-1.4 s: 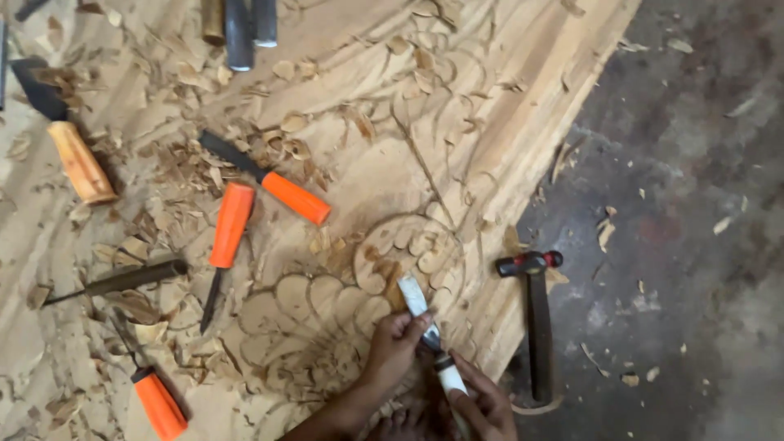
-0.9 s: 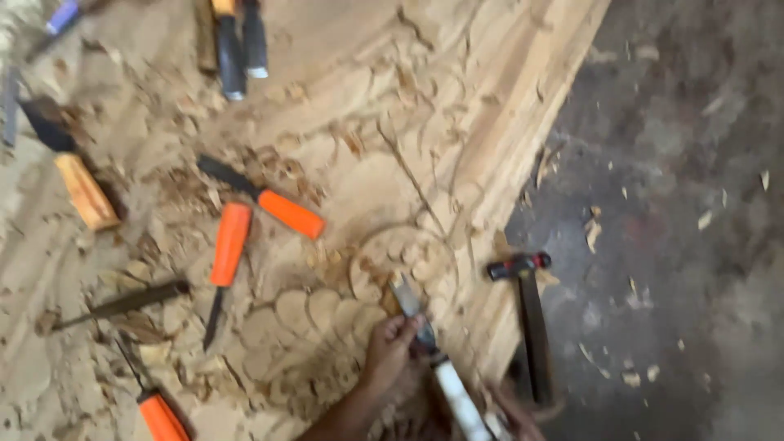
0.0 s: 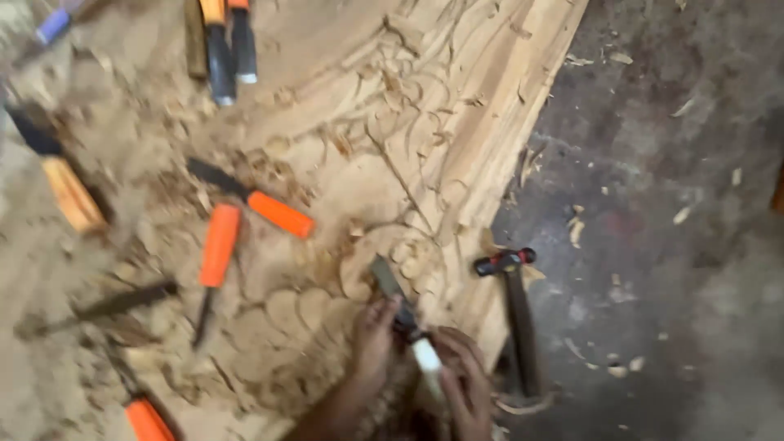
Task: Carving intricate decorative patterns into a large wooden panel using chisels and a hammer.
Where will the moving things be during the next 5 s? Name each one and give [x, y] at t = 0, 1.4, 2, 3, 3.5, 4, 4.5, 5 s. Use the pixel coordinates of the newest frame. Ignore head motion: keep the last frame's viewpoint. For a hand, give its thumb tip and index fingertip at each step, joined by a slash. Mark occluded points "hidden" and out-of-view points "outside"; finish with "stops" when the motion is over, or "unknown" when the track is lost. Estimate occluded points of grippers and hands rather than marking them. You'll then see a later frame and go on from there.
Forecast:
white-handled flat chisel: [413, 333] [432, 368] [424, 347] [418, 360] [425, 341] [421, 324] [419, 377] [422, 376]
left hand: [394, 298]/[401, 306] [409, 339]/[419, 346] [398, 315]/[408, 325] [399, 334]/[408, 339] [400, 316]/[410, 326] [391, 305]/[404, 315] [410, 342]/[410, 356] [413, 334]/[419, 343]
right hand: [446, 378]/[436, 351] [452, 402]/[450, 366] [448, 382]/[442, 349] [435, 405]/[436, 364] [449, 386]/[444, 346] [446, 364]/[429, 320] [436, 422]/[434, 384] [440, 418]/[438, 381]

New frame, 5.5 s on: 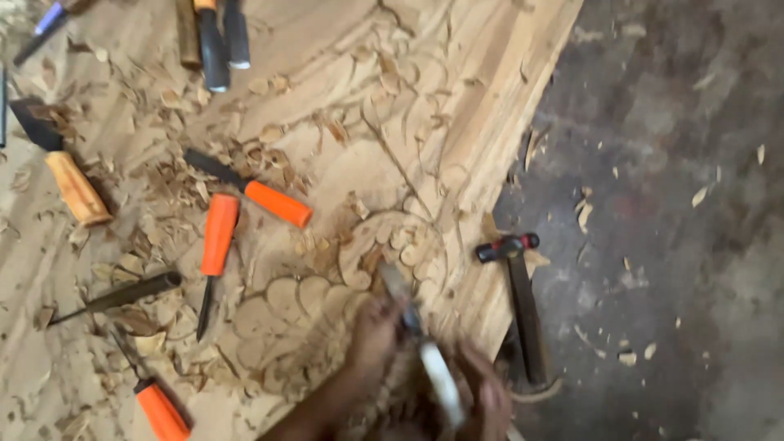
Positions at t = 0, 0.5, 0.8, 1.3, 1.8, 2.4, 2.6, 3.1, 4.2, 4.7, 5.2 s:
white-handled flat chisel: [420, 339] [434, 366] [436, 363] [436, 357] [425, 331] [415, 330] [369, 339] [431, 356] [433, 373] [438, 363] [437, 360]
left hand: [408, 303]/[413, 318] [421, 321]/[429, 329] [419, 314]/[428, 326] [416, 308]/[426, 320] [409, 293]/[417, 308] [399, 286]/[407, 294] [363, 295]/[374, 307] [420, 324]/[425, 332] [428, 325]/[428, 341] [426, 321]/[430, 334] [427, 318]/[431, 326]
right hand: [481, 378]/[467, 350] [454, 420]/[454, 380] [456, 414]/[454, 377] [472, 387]/[460, 359] [489, 387]/[467, 357] [449, 367]/[445, 344] [397, 385]/[405, 347] [451, 411]/[451, 370] [453, 419]/[452, 391] [508, 415]/[476, 385] unknown

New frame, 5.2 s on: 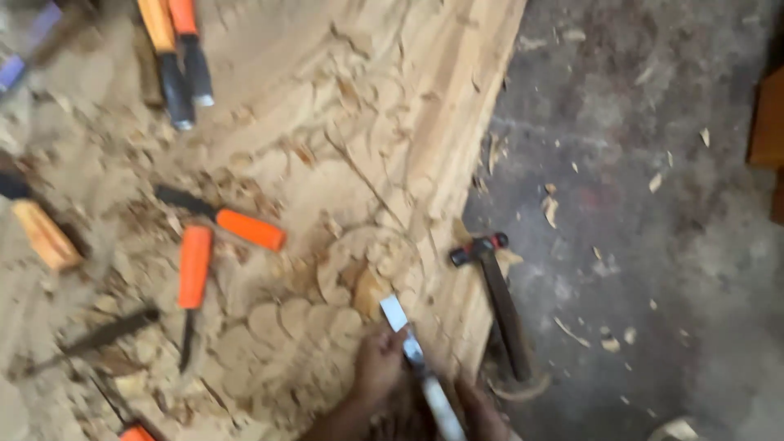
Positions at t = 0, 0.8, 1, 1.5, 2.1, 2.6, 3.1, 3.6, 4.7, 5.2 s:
white-handled flat chisel: [421, 370] [405, 365] [400, 364] [441, 369] [385, 382] [366, 378] [377, 375] [373, 383] [376, 375] [377, 374]
left hand: [406, 329]/[411, 337] [390, 318]/[400, 334] [389, 316]/[400, 329] [391, 333]/[385, 304] [379, 341]/[382, 347] [379, 333]/[373, 341] [375, 325]/[381, 337] [383, 336]/[381, 351] unknown

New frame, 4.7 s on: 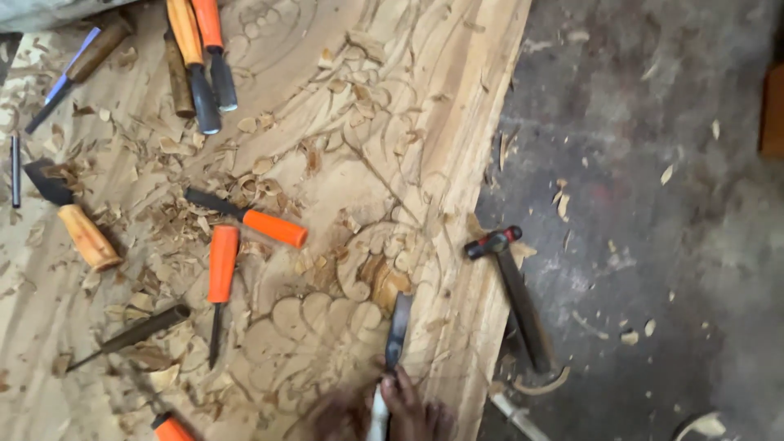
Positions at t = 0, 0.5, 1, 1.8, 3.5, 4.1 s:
white-handled flat chisel: [390, 372] [391, 365] [406, 368] [404, 378] [391, 377] [430, 376]
right hand: [386, 381]/[381, 361] [387, 371]/[379, 355] [420, 363]/[404, 353] [407, 394]/[402, 375] [403, 370]/[387, 359] [427, 410]/[431, 372]

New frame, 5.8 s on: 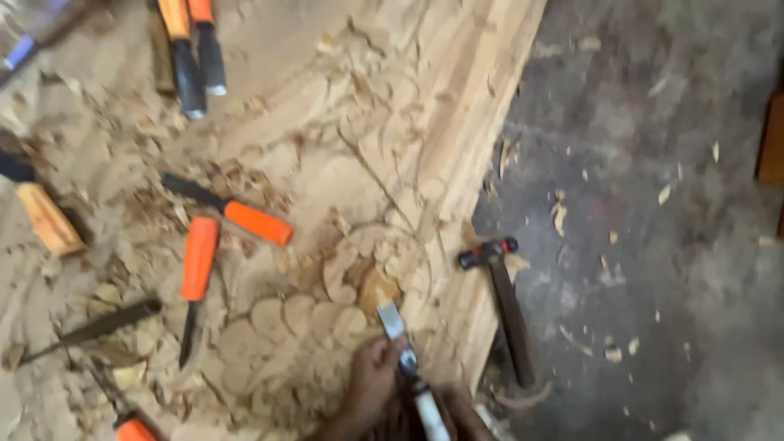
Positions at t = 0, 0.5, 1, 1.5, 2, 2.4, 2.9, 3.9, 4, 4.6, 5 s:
white-handled flat chisel: [415, 381] [405, 367] [413, 394] [420, 394] [412, 391] [413, 393] [415, 389] [413, 395] [411, 392] [409, 380] [418, 398]
left hand: [403, 342]/[412, 349] [396, 337]/[402, 349] [401, 354]/[401, 373] [398, 350]/[403, 361] [397, 347]/[404, 360] [400, 355]/[397, 371] [402, 347]/[404, 365] [396, 348]/[403, 362] [397, 347]/[403, 363] [391, 340]/[397, 354] [411, 348]/[412, 365]

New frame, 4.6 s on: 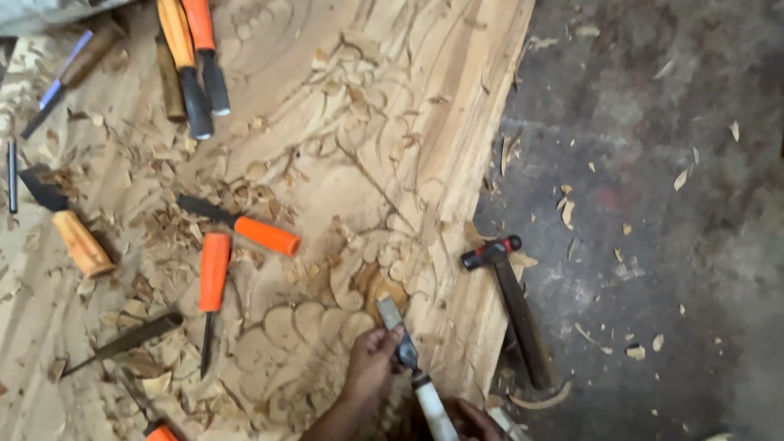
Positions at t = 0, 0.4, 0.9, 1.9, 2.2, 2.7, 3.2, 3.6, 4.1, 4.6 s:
white-handled flat chisel: [415, 372] [425, 391] [424, 380] [411, 376] [423, 385] [441, 372] [439, 367] [431, 373] [407, 371] [465, 379]
left hand: [398, 332]/[404, 346] [416, 339]/[417, 356] [406, 332]/[411, 345] [394, 333]/[396, 338] [416, 338]/[419, 346] [419, 333]/[425, 336] [420, 334]/[425, 338] [411, 326]/[414, 328] [397, 323]/[403, 328] [409, 304]/[402, 286]
right hand: [445, 421]/[443, 387] [436, 418]/[435, 383] [437, 429]/[440, 394] [427, 409]/[426, 379] [434, 431]/[435, 400] [460, 420]/[457, 387] [533, 412]/[492, 385] [484, 393]/[472, 379] [425, 413]/[426, 389] [458, 425]/[478, 389]

